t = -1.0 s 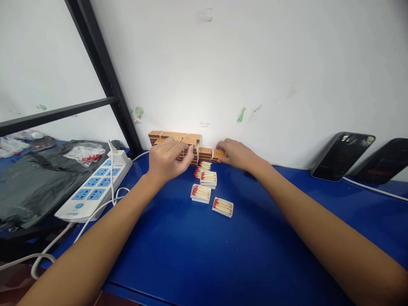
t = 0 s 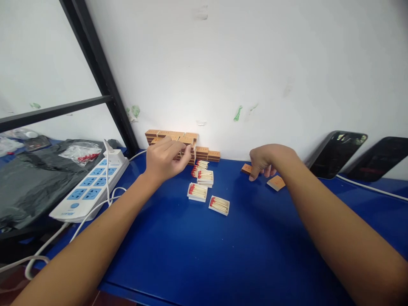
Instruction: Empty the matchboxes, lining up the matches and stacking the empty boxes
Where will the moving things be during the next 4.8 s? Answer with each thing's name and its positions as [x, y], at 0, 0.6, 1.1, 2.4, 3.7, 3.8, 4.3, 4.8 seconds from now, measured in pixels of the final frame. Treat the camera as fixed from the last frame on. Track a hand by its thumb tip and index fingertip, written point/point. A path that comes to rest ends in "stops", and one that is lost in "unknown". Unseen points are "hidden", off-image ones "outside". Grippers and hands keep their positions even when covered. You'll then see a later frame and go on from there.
orange matchbox sleeve: [247, 169] [216, 152] stops
orange matchbox sleeve: [276, 183] [276, 183] [276, 183] [225, 158] hidden hidden [226, 157] [226, 157]
orange matchbox sleeve: hidden hidden hidden [188, 134] [187, 134] [187, 135] [247, 151] [255, 176]
orange matchbox sleeve: hidden hidden hidden hidden hidden hidden [245, 158] [253, 183]
orange matchbox sleeve: hidden hidden hidden hidden hidden hidden [244, 164] [250, 187]
left hand: [187, 147]/[184, 153] [187, 147]/[184, 154] [188, 147]/[183, 154] [175, 138]/[174, 144] [174, 140]/[175, 141] [174, 140]/[175, 141] [181, 146]/[182, 145] [207, 165]/[210, 164]
right hand: [253, 183]/[259, 175] [220, 156]/[221, 148] [215, 154]/[220, 150] [228, 161]/[235, 162] [192, 149]/[189, 139] [192, 148]/[188, 139] [245, 165]/[245, 155] [254, 187]/[257, 173]

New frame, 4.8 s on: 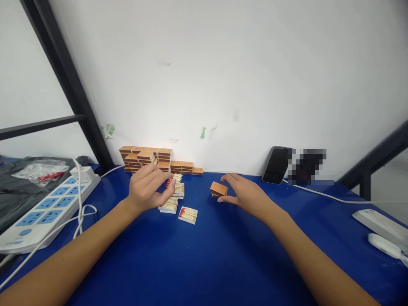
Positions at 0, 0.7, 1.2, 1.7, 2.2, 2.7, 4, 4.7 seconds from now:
orange matchbox sleeve: [219, 187] [204, 188] [200, 187] [210, 187] [222, 213] stops
orange matchbox sleeve: [218, 193] [221, 191] [221, 191] [221, 191] [221, 191] [220, 190] [202, 192] [223, 212]
white tray of matches: hidden hidden hidden [195, 189] [193, 212] stops
left hand: [173, 179]/[175, 179] [195, 198]/[199, 183] [194, 194]/[192, 184] [195, 197]/[196, 183] [191, 219]/[193, 210] [196, 214]/[197, 197] [196, 201]/[197, 184] [190, 194]/[192, 183]
right hand: [220, 197]/[222, 184] [205, 197]/[207, 184] [203, 195]/[209, 184] [212, 182]/[215, 190] [224, 211]/[234, 212] [221, 196]/[222, 189] [210, 188]/[214, 194] [222, 204]/[236, 208]

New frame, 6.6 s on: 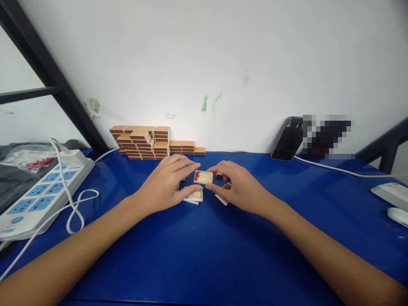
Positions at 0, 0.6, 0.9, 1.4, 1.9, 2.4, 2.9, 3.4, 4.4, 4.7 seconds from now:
orange matchbox sleeve: [221, 175] [224, 172] [224, 172] [219, 175] [219, 174] [209, 168] [202, 173] [207, 171] [236, 178] [238, 183]
white tray of matches: [203, 177] [203, 185] stops
left hand: [201, 187]/[203, 166] [196, 180]/[199, 162] [195, 179]/[199, 163] [193, 178]/[198, 164] [193, 178]/[199, 167] [199, 186]/[200, 162] [200, 184]/[202, 167] [200, 183]/[201, 164] [194, 175]/[194, 161] [195, 176]/[194, 163]
right hand: [207, 185]/[206, 176] [220, 173]/[220, 172] [225, 177]/[222, 166] [221, 175]/[223, 171] [221, 177]/[224, 174] [217, 176]/[215, 166] [204, 176]/[208, 168] [208, 169]/[212, 178] [242, 182]/[236, 174] [245, 189]/[238, 179]

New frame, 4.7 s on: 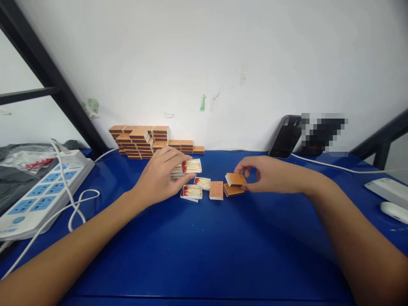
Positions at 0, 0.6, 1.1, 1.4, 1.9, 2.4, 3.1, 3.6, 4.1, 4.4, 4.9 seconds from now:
orange matchbox sleeve: [233, 190] [240, 177] [208, 148] [198, 146] [196, 147] [194, 146] [194, 146] [194, 146] [194, 146] [194, 146] hidden
orange matchbox sleeve: [216, 190] [216, 190] [216, 190] [216, 190] [216, 190] [215, 191] [218, 160] [216, 157] [211, 150] stops
orange matchbox sleeve: [236, 179] [240, 171] [210, 145] [199, 143] [196, 143] [194, 142] [194, 142] [194, 142] [194, 142] [194, 142] hidden
white tray of matches: [192, 167] [193, 188] stops
left hand: [195, 174]/[194, 161] [194, 196]/[197, 185] [184, 166]/[184, 159] [178, 163]/[179, 159] [176, 162]/[177, 161] [174, 161]/[174, 161] [172, 158]/[170, 160] [167, 153]/[165, 155] [172, 157]/[167, 162] [176, 160]/[168, 168] [178, 164]/[167, 173]
right hand: [244, 186]/[237, 176] [241, 182]/[240, 176] [209, 155]/[210, 144] [201, 151]/[200, 140] [200, 148]/[201, 141] [215, 196]/[214, 178] [222, 164]/[221, 154] [216, 161]/[221, 157] [213, 153]/[215, 151] [210, 145]/[215, 145] [164, 139]/[163, 126]

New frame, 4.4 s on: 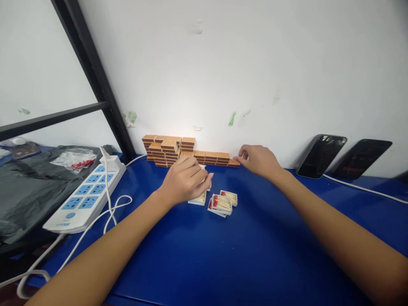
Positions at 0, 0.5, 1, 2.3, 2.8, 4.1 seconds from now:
orange matchbox sleeve: [188, 140] [186, 140] [185, 140] [268, 177] [264, 173] [254, 177]
left hand: [211, 174]/[202, 180] [214, 178]/[202, 185] [212, 176]/[201, 184] [215, 179]/[210, 184] [220, 183]/[221, 179] [229, 190]/[225, 173]
right hand: [236, 158]/[241, 158] [191, 149]/[192, 137] [191, 146]/[187, 139] [268, 187]/[270, 173] [264, 181]/[263, 167] [256, 173]/[259, 183]

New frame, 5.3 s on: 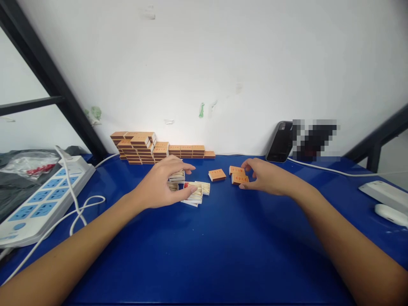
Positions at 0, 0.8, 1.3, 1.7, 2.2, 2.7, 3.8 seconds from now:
orange matchbox sleeve: [240, 178] [216, 177] [205, 176] [208, 176] [223, 168] [219, 171] [219, 173]
white tray of matches: hidden hidden hidden [193, 178] [172, 176] [171, 178] [162, 233]
single matchstick: hidden hidden hidden hidden [180, 209] [180, 209] [169, 218]
left hand: [194, 189]/[196, 171] [202, 192]/[204, 169] [201, 186]/[201, 172] [201, 188]/[201, 169] [174, 183]/[173, 172] [173, 186]/[173, 175] [165, 248]/[168, 226]
right hand: [240, 186]/[242, 172] [224, 185]/[219, 174] [210, 189]/[216, 170] [212, 176]/[217, 182] [226, 167]/[230, 164] [224, 169]/[225, 166] [180, 218]/[181, 212]

